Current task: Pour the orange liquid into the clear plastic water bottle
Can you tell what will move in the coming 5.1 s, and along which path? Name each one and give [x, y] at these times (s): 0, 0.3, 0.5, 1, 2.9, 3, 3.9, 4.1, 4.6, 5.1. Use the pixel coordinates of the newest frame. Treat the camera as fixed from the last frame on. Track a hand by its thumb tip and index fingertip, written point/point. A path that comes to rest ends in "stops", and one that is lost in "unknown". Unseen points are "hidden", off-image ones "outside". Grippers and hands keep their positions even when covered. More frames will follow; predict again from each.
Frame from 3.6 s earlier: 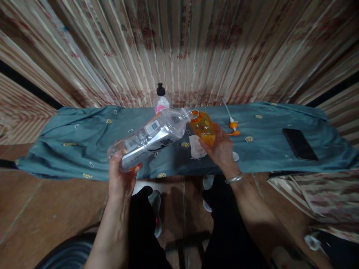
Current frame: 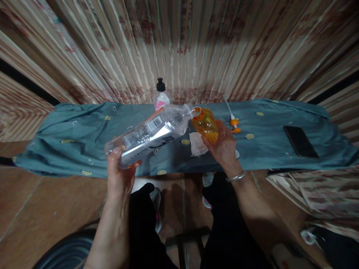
right hand: [202, 135]/[213, 120] [202, 135]/[213, 121] [202, 135]/[213, 121] [199, 135]/[212, 120] [198, 138]/[212, 116] [198, 138]/[209, 119] [196, 137]/[208, 116] [197, 137]/[209, 116] [196, 136]/[209, 116] [194, 133]/[205, 114]

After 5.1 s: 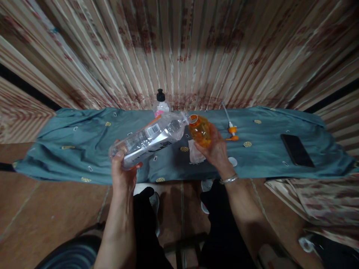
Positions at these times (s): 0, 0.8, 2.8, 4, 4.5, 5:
clear plastic water bottle: [148, 140] [144, 143] [155, 145] stops
small orange bottle: [199, 131] [198, 132] [206, 133] stops
left hand: [124, 149]/[122, 143] [118, 151]/[114, 143] [132, 158]/[123, 143] [140, 165]/[124, 151] unknown

